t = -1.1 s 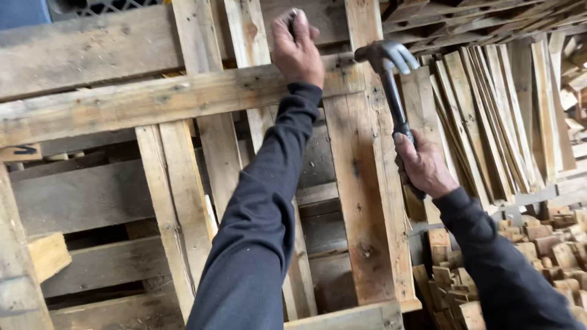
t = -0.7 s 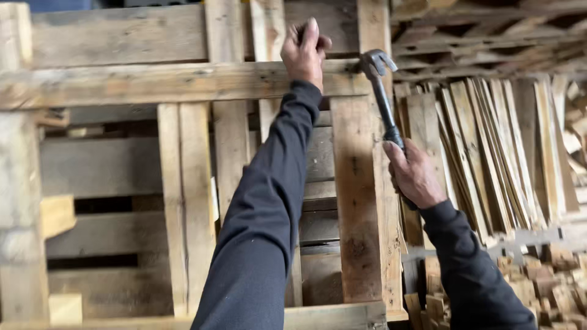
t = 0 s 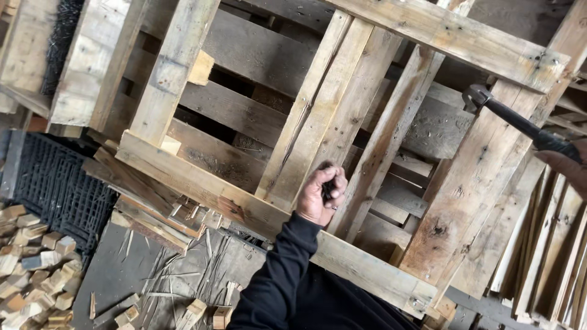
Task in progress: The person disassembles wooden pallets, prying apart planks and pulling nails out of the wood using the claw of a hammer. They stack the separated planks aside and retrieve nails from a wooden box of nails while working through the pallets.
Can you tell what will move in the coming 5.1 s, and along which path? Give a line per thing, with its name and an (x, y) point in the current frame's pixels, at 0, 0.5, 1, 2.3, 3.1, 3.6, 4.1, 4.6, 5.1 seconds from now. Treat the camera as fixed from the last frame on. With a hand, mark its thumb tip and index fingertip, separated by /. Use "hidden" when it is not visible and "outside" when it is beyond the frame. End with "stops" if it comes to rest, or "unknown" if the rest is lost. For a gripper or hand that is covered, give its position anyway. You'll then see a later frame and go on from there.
claw hammer: (525, 126) (358, 174) (276, 58) (251, 57) (289, 90) (262, 42) (262, 35) (248, 6) outside
handful of nails: (327, 186) (205, 122) (187, 84) outside outside outside outside outside outside
long pale wooden plank: (390, 13) (390, 13) (390, 13) (334, 6) outside stops
left hand: (328, 168)/(331, 174) (204, 106)/(212, 109) (190, 64)/(199, 67) outside outside outside outside outside outside
right hand: (524, 149)/(543, 163) (359, 197)/(363, 200) (270, 105)/(282, 83) (268, 19)/outside (277, 110)/(296, 110) (243, 84)/(259, 69) (249, 67)/(264, 71) (244, 40)/(256, 49) outside/(244, 1)

